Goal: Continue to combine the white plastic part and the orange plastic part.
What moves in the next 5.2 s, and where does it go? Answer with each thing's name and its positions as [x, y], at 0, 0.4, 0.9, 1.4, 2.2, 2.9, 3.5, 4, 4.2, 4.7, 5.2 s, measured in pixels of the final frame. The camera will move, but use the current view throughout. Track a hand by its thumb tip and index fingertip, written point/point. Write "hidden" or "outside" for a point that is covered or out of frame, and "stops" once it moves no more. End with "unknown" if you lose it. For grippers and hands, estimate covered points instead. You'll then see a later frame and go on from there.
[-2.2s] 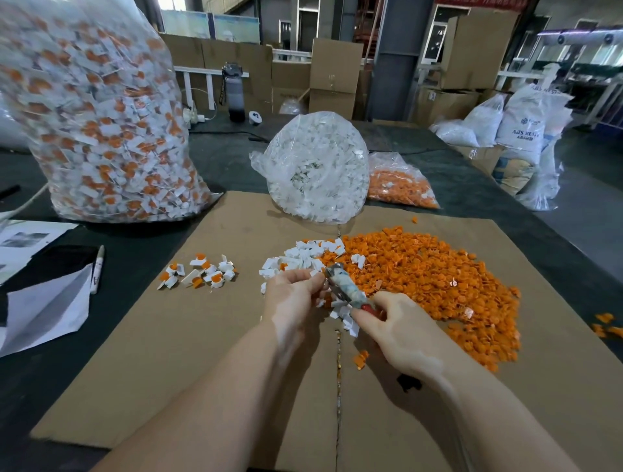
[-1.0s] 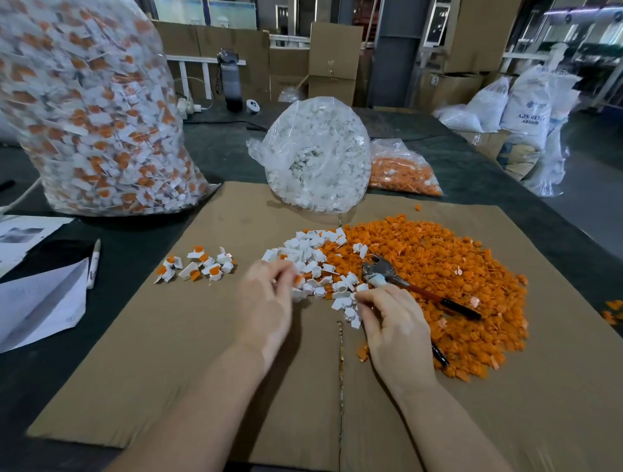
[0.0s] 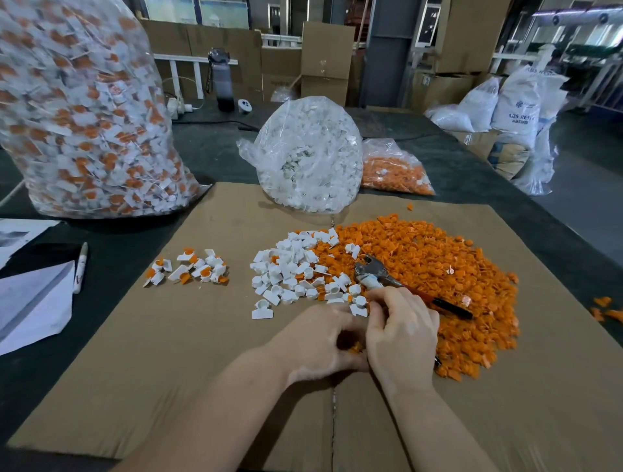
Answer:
small white plastic part: hidden hidden [347, 310] [342, 297] [336, 292] [338, 298] [345, 309] [336, 299] [336, 299] [329, 291] [323, 277]
small orange plastic part: hidden hidden hidden [353, 293] [354, 293] [345, 303] [348, 311] [340, 303] [340, 303] [336, 296] [330, 280]
left hand: [377, 358]/[372, 341] [348, 305]/[360, 301] [355, 311]/[349, 301] [342, 295]/[344, 284] [336, 296]/[339, 292] [336, 297]/[339, 300] [343, 309]/[347, 309] [329, 299]/[338, 288] [330, 300]/[339, 291] [335, 294]/[334, 286] [327, 279]/[326, 272]
right hand: [376, 304]/[368, 298] [349, 312]/[342, 294] [359, 299]/[358, 281] [361, 299]/[355, 293] [359, 295]/[352, 296] [349, 310]/[354, 323] [352, 316]/[357, 329] [342, 307]/[338, 286] [342, 306]/[335, 287] [389, 299]/[410, 285] [384, 274]/[402, 277]

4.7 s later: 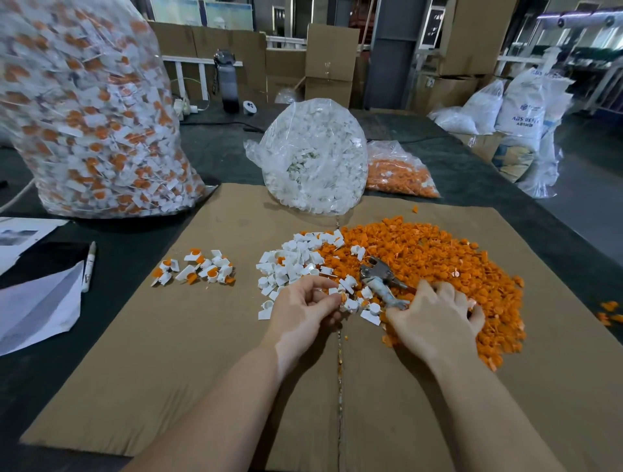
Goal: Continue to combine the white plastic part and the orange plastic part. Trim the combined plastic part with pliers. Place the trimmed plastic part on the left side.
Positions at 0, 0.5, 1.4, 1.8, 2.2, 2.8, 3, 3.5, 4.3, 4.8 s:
pliers with red and black handles: [391, 293] [389, 275] [352, 282] [391, 282] [384, 280] [395, 284] stops
small white plastic part: [335, 292] [329, 278] [314, 263] [321, 280] [330, 291] [235, 262] [226, 262] hidden hidden hidden
small orange plastic part: [342, 297] [336, 281] [329, 285] [325, 286] [333, 299] [235, 271] [225, 271] hidden hidden hidden
left hand: [341, 295]/[340, 288] [333, 280]/[332, 274] [315, 265]/[311, 258] [320, 282]/[325, 272] [323, 288]/[330, 283] [227, 256]/[232, 251] [217, 260]/[221, 251] [318, 277]/[324, 264] [329, 294]/[329, 290] [322, 296]/[318, 276]
right hand: [395, 300]/[415, 288] [390, 276]/[408, 279] [345, 273]/[362, 306] [382, 282]/[399, 281] [374, 306]/[386, 281] [381, 316]/[374, 304] [383, 318]/[374, 307] [368, 313]/[367, 301] [377, 317]/[372, 306] [352, 307]/[346, 290]

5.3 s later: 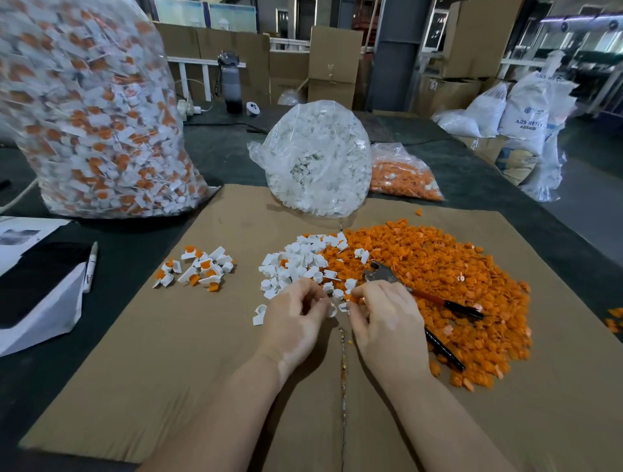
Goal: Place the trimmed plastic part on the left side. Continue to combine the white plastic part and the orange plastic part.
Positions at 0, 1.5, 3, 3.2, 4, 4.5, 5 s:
pliers with red and black handles: [401, 287] [401, 287] [395, 292] [395, 294] [375, 286] [359, 298] [366, 302]
small white plastic part: [331, 307] [338, 309] [334, 302] [332, 300] [320, 278] [320, 272] [325, 273]
small orange plastic part: [349, 298] [346, 307] [339, 308] [339, 307] [328, 283] hidden hidden
left hand: [326, 299]/[327, 306] [335, 302]/[338, 303] [336, 303]/[334, 298] [335, 302]/[334, 297] [327, 278]/[324, 277] [319, 273]/[321, 273] [326, 270]/[327, 271]
right hand: [354, 307]/[357, 302] [349, 315]/[359, 323] [390, 294]/[417, 267] [397, 307]/[416, 281] [366, 289]/[383, 316] [351, 304]/[372, 324] [353, 317]/[371, 323]

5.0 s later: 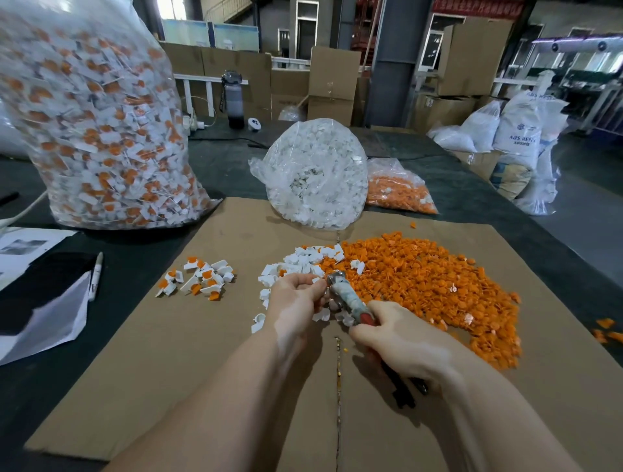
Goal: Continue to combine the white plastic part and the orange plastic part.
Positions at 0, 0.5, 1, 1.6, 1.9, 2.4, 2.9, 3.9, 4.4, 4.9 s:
pliers with red and black handles: [358, 309] [361, 309] [402, 300] [407, 304] stops
small white plastic part: [321, 282] [321, 285] [335, 303] [339, 318] [337, 320] [291, 287] [272, 287] [238, 286] stops
small orange plastic part: hidden hidden [334, 308] [341, 325] [339, 326] [298, 283] [277, 282] [237, 280] stops
left hand: [322, 280]/[323, 281] [324, 285]/[324, 284] [327, 296]/[338, 290] [346, 332]/[350, 306] [343, 330]/[349, 309] [303, 280]/[308, 273] [248, 278]/[251, 271] [342, 306]/[347, 301] [341, 308]/[343, 301] [333, 305]/[342, 294]
right hand: [347, 325]/[364, 331] [347, 322]/[370, 328] [390, 308]/[423, 295] [350, 324]/[346, 321] [347, 328]/[345, 324] [387, 318]/[384, 316] [373, 331]/[376, 336] [358, 328]/[358, 324] [360, 325]/[359, 322] [357, 322]/[361, 325]

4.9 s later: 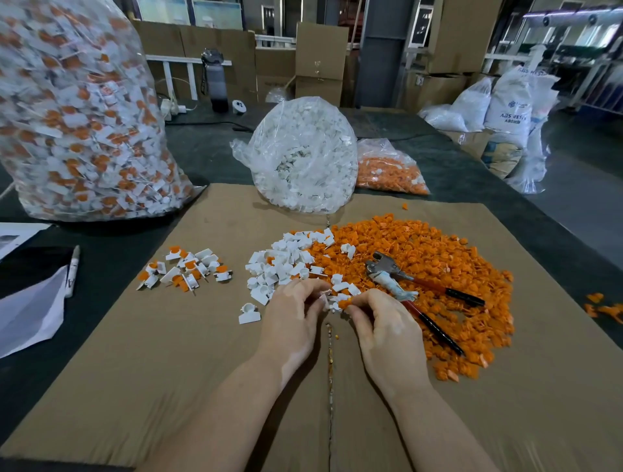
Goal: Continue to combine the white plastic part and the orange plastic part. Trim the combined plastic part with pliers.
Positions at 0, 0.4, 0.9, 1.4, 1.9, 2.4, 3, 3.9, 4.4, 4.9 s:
pliers with red and black handles: [399, 288] [399, 288] [399, 288] [399, 288] [399, 288] [399, 288] [397, 286] [348, 291] [344, 290] [380, 284]
small white plastic part: [324, 300] [332, 298] [339, 305] [335, 301] [333, 298] [335, 299] [328, 293] [307, 266] [305, 269] [319, 285]
left hand: [324, 291]/[332, 279] [335, 297]/[338, 287] [337, 297]/[336, 298] [331, 300]/[334, 299] [331, 300]/[338, 291] [337, 298]/[341, 291] [334, 296]/[334, 289] [307, 269]/[307, 264] [309, 270]/[308, 265] [313, 282]/[323, 271]
right hand: [349, 308]/[352, 311] [352, 304]/[355, 309] [348, 309]/[356, 318] [339, 311]/[348, 312] [342, 309]/[337, 291] [341, 309]/[338, 297] [399, 298]/[421, 281] [348, 295]/[358, 322] [333, 289]/[357, 316] [371, 290]/[400, 283]

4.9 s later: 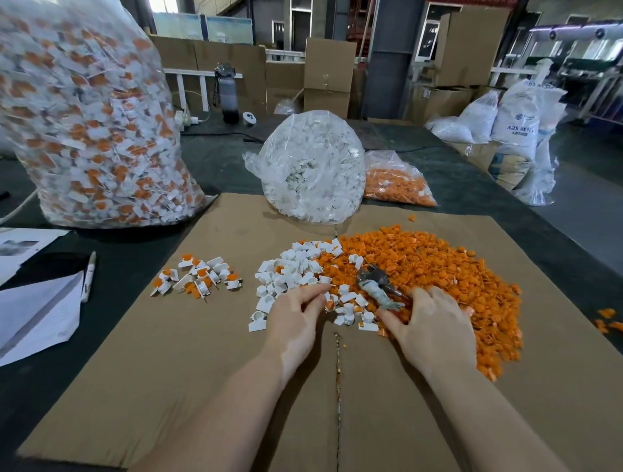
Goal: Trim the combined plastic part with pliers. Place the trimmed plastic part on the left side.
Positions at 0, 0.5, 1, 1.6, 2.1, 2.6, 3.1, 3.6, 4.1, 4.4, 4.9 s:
small white plastic part: [327, 295] [334, 309] [332, 314] [333, 317] [300, 291] [246, 297] [201, 302] stops
small orange plastic part: hidden [334, 315] [335, 318] [335, 323] [299, 284] [246, 290] [203, 294] stops
left hand: [321, 291]/[331, 280] [333, 311]/[344, 292] [342, 323]/[344, 301] [343, 325]/[341, 303] [304, 283]/[308, 279] [233, 277]/[237, 270] [322, 289]/[318, 275] [328, 295]/[324, 298] [325, 299]/[326, 300] [325, 301]/[328, 304] [335, 315]/[338, 315]
right hand: [379, 300]/[407, 294] [341, 319]/[342, 319] [344, 324]/[340, 316] [343, 322]/[345, 324] [355, 312]/[354, 313] [367, 325]/[366, 317] [376, 327]/[375, 312] [374, 328]/[365, 310] [366, 324]/[359, 307] [355, 320]/[355, 309] [362, 321]/[356, 313]

